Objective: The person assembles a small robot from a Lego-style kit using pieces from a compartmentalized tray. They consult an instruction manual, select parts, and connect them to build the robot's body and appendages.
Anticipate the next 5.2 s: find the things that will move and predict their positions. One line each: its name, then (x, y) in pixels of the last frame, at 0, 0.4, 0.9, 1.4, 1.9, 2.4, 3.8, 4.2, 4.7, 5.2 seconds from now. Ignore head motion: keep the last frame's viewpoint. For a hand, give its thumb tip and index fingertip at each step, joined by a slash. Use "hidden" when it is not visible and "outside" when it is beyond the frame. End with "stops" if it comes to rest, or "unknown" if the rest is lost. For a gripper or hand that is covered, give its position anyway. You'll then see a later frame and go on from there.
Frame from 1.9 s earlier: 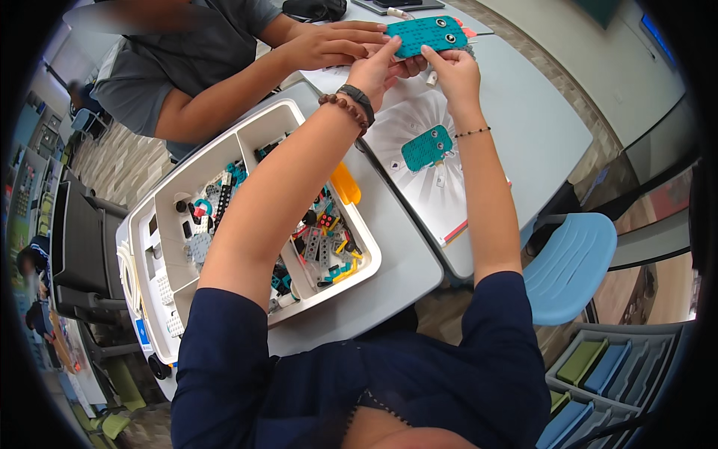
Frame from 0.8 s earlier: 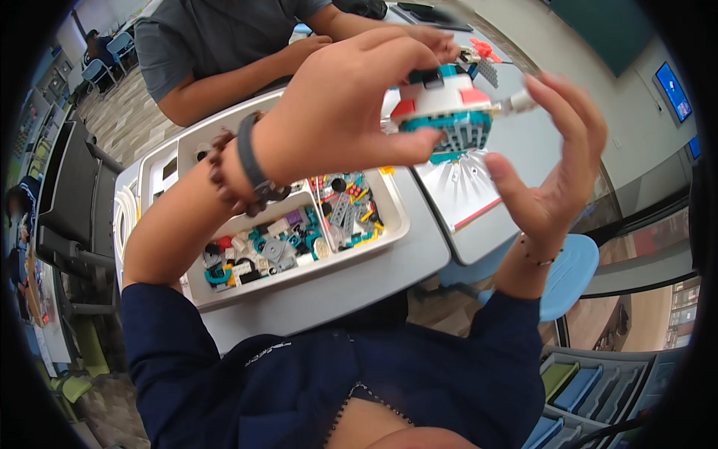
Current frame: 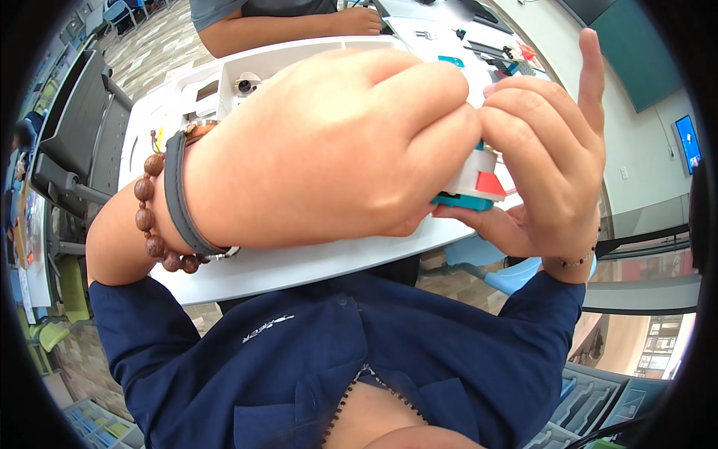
teal toy brick robot with eyes: (471, 171) (415, 69) (331, 161) (337, 194) (348, 187) (349, 171) (376, 203) (402, 187) (361, 156) (558, 138)
left hand: (393, 182)/(453, 118) (345, 58)/(346, 6) (254, 196)/(228, 101) (286, 213)/(288, 149) (294, 199)/(303, 133) (309, 186)/(314, 124) (323, 208)/(323, 170) (362, 216)/(361, 144) (347, 209)/(325, 126) (244, 210)/(232, 166)
right hand: (421, 202)/(465, 108) (590, 154)/(626, 20) (401, 174)/(453, 77) (388, 197)/(403, 126) (398, 187)/(406, 134) (377, 183)/(374, 122) (367, 187)/(366, 113) (384, 160)/(375, 131) (363, 200)/(375, 123) (558, 137)/(562, 142)

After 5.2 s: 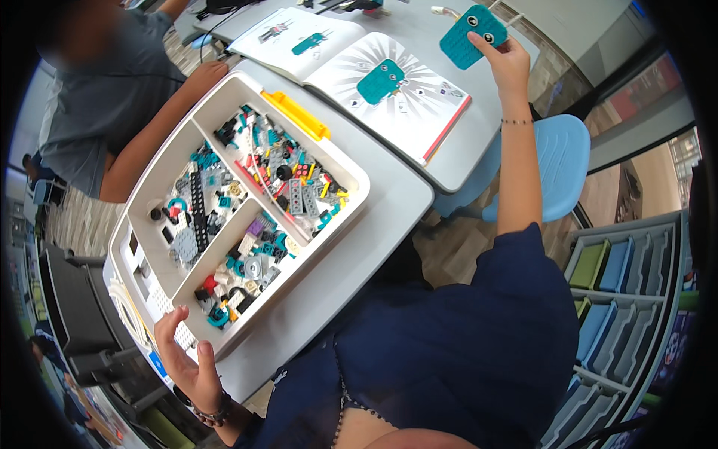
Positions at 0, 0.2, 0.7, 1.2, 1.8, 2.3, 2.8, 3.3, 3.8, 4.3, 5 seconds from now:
teal toy brick robot with eyes: (472, 36) (480, 47) (489, 57) (483, 47) (473, 52) (473, 52) (473, 52) (473, 52) (473, 52) (471, 51) (458, 38)
purple card with white border: hidden hidden hidden (168, 349) (168, 349) hidden hidden hidden (105, 353) (255, 258) (346, 227)
left hand: (207, 342)/(177, 312) (207, 328)/(184, 298) (119, 339)/(108, 329) (161, 368)/(154, 369) (185, 354)/(172, 351) (178, 353)/(169, 347) (174, 351)/(171, 350) (168, 354)/(163, 349) (129, 380)/(114, 368) (256, 287)/(237, 258) (343, 253)/(330, 222)
right hand: (470, 37)/(479, 37) (478, 45)/(490, 51) (489, 52)/(495, 50) (486, 49)/(504, 48) (509, 68)/(525, 55) (498, 108)/(518, 89) (502, 131)/(518, 115) (501, 122)/(514, 108) (448, 141)/(454, 111) (467, 80)/(482, 74) (435, 106)/(442, 86)

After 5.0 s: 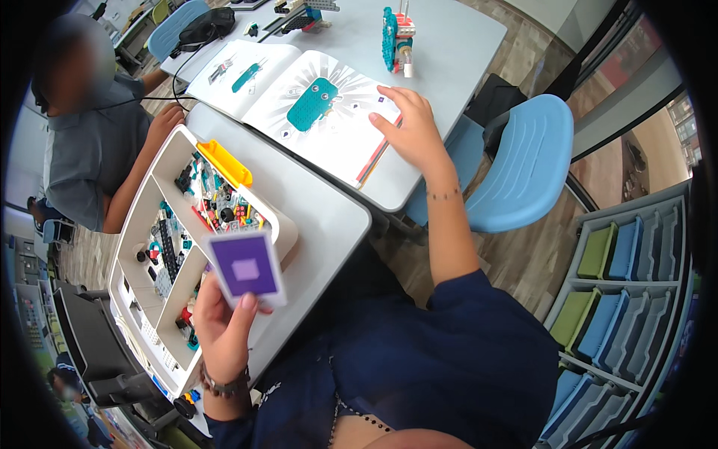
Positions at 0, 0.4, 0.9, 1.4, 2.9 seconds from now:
purple card with white border: (245, 269) (411, 128) (413, 62) (412, 26) (414, 29)
left hand: (250, 290)/(245, 260) (402, 159)/(404, 143) (379, 183)/(376, 165) (359, 212)/(359, 192) unknown
right hand: (374, 119)/(383, 94) (414, 166)/(412, 155) (444, 46)/(445, 51) (416, 47)/(416, 51) (418, 47)/(418, 50)

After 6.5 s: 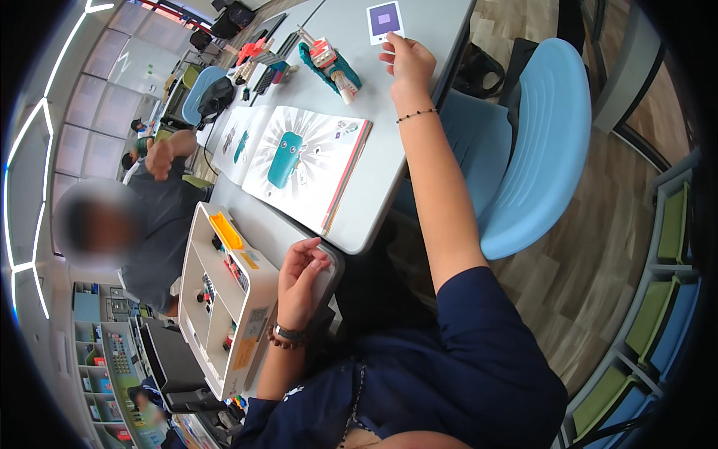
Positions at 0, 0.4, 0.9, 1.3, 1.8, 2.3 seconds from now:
purple card with white border: (385, 21) (383, 14) (390, 9) (385, 11) (343, 32) (330, 39)
left hand: (318, 262)/(319, 241) (318, 248)/(313, 230) (325, 218)/(306, 194) (332, 225)/(307, 199) stops
right hand: (387, 35)/(389, 40) (395, 35)/(392, 37) (406, 29)/(408, 33) (402, 27)/(405, 33) (357, 47)/(367, 49) (346, 59)/(352, 61)

